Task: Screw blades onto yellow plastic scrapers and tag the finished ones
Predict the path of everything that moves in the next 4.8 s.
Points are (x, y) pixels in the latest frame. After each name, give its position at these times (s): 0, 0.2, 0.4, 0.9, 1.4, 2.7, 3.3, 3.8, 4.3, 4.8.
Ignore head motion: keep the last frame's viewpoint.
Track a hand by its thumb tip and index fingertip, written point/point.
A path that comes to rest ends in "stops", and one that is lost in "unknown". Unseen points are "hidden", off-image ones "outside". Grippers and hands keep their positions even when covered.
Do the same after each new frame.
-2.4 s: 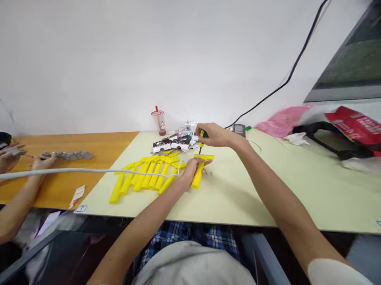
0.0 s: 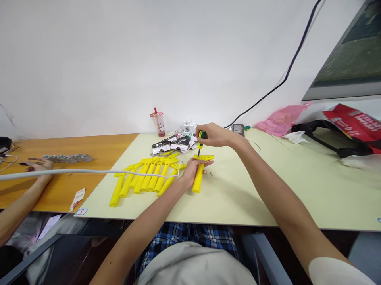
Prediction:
green and yellow screwdriver: (201, 142) (201, 142) (201, 142) (203, 143) (203, 144) (201, 144) (202, 141) (222, 144) (224, 146) (225, 152)
yellow plastic scraper: (199, 174) (199, 174) (199, 174) (199, 175) (199, 175) (199, 174) (198, 174) (197, 170) (190, 162) (195, 162)
left hand: (207, 162)/(201, 157) (206, 162)/(200, 157) (206, 162)/(201, 157) (206, 160)/(200, 157) (204, 159)/(200, 157) (204, 159)/(206, 157) (204, 159)/(205, 157) (201, 154)/(200, 154) (202, 147)/(200, 149) (201, 162)/(204, 160)
right hand: (199, 140)/(199, 140) (200, 140)/(199, 139) (199, 140)/(199, 140) (197, 140)/(202, 140) (200, 143)/(202, 141) (202, 144)/(198, 142) (204, 141)/(201, 138) (223, 137)/(228, 139) (226, 140)/(232, 144) (225, 143)/(229, 147)

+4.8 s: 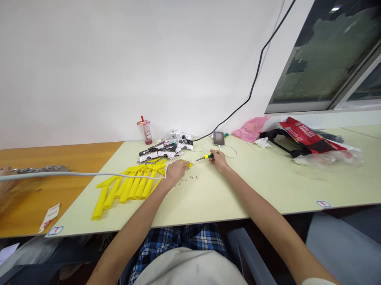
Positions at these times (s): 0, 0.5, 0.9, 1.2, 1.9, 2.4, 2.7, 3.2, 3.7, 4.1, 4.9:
green and yellow screwdriver: (208, 157) (208, 157) (209, 157) (208, 157) (209, 156) (208, 157) (208, 156) (208, 154) (201, 157) (199, 159) (210, 151)
left hand: (188, 167)/(191, 165) (184, 169)/(191, 163) (186, 168)/(191, 167) (187, 167)/(191, 163) (186, 167)/(191, 158) (186, 168)/(191, 161) (186, 167)/(191, 163) (186, 168)/(189, 161) (187, 169)/(189, 161) (186, 169)/(190, 161) (187, 153)/(186, 153)
right hand: (209, 149)/(212, 152) (207, 148)/(212, 152) (208, 148)/(213, 152) (208, 148)/(213, 152) (208, 148)/(213, 152) (208, 148)/(212, 152) (208, 147)/(213, 152) (209, 143)/(212, 149) (200, 150)/(202, 151) (196, 153)/(200, 152) (206, 144)/(209, 147)

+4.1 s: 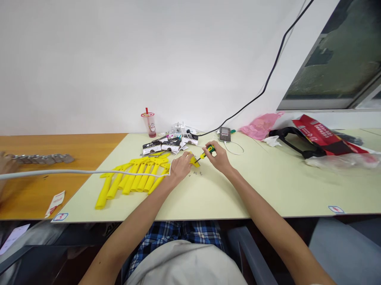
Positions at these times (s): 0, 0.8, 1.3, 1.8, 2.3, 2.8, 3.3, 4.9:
green and yellow screwdriver: (205, 154) (216, 147) (211, 156) (210, 156) (214, 150) (201, 135) (161, 141) (178, 144)
yellow plastic scraper: (190, 164) (184, 164) (190, 170) (190, 170) (190, 172) (179, 180) (169, 188) (168, 189)
yellow plastic blade cover: hidden (191, 146) (197, 153) (197, 154) (199, 155) (186, 135) (153, 152) (153, 154)
left hand: (190, 164)/(194, 156) (192, 148)/(191, 148) (196, 155)/(195, 154) (197, 156)/(196, 156) (198, 155)/(195, 158) (196, 165)/(190, 164) (180, 169)/(178, 164) (178, 167)/(172, 163)
right hand: (202, 149)/(206, 148) (212, 140)/(215, 143) (201, 147)/(206, 153) (200, 154)/(206, 156) (203, 150)/(208, 151) (187, 141)/(196, 140) (154, 149)/(163, 146) (179, 156)/(180, 153)

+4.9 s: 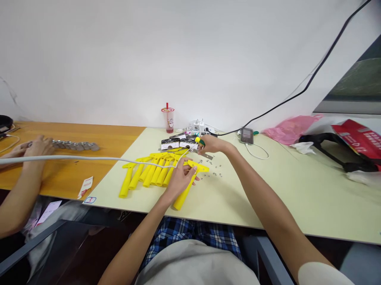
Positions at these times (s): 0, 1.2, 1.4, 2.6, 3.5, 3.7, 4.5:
green and yellow screwdriver: (198, 141) (261, 148) (257, 148) (258, 154) stops
yellow plastic scraper: (188, 187) (182, 180) stops
yellow plastic scraper: (127, 180) (127, 180) (127, 180) (127, 180) (128, 181) (127, 179) (122, 173)
left hand: (201, 165)/(193, 161) (179, 154)/(180, 150) (179, 154)/(176, 144) (128, 162)/(127, 161) (139, 165)/(132, 162) unknown
right hand: (199, 154)/(200, 151) (252, 138)/(254, 149) (249, 142)/(253, 149) (250, 150)/(257, 151) (247, 151)/(253, 150) (247, 151)/(253, 150) (248, 147)/(253, 149)

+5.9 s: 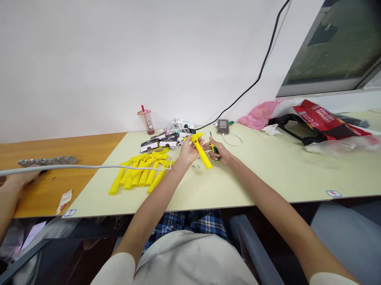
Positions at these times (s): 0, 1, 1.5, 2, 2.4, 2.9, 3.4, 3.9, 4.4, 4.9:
yellow plastic scraper: (201, 151) (211, 144) stops
left hand: (195, 133)/(196, 134) (188, 156)/(189, 154) (187, 154)/(188, 157) (186, 155)/(188, 155) (177, 151)/(179, 151) (164, 149)/(162, 144) (165, 149)/(162, 145) (161, 149)/(161, 147) (159, 144)/(163, 145) (180, 132)/(178, 132)

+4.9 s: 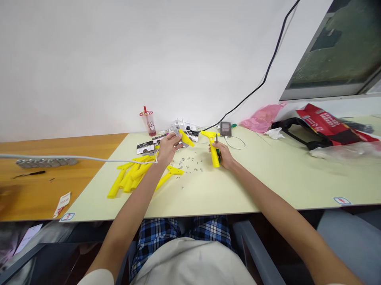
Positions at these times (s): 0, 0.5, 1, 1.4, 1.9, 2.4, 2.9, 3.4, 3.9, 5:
green and yellow screwdriver: (218, 150) (216, 146) (215, 148) (214, 149) (206, 160) (209, 161) (209, 160) (209, 160) (208, 158) (208, 157)
yellow plastic scraper: (213, 150) (214, 154) (212, 156) (214, 157) (212, 169) (216, 169) (216, 170) (215, 169) stops
yellow plastic blade cover: (186, 139) (197, 149) (197, 148) (196, 154) (194, 175) (201, 177) (201, 177) (199, 174) (197, 172) (195, 168)
metal scraper blade: (179, 135) (188, 147) (191, 151) (176, 143) (191, 157) (191, 163) (192, 163) (192, 161) (192, 159) (192, 157)
left hand: (183, 134)/(180, 134) (192, 145)/(187, 144) (191, 145)/(188, 145) (176, 137)/(177, 142) (198, 150)/(193, 155) (200, 157)/(198, 156) (201, 158)/(199, 154) (200, 154)/(199, 154) (200, 156)/(198, 154) (199, 152)/(195, 152)
right hand: (210, 143)/(211, 146) (204, 144)/(210, 147) (199, 153)/(207, 149) (201, 156)/(207, 152) (200, 172)/(197, 165) (205, 175)/(201, 165) (205, 175)/(201, 166) (203, 172)/(201, 165) (202, 170)/(200, 162) (200, 167)/(195, 149)

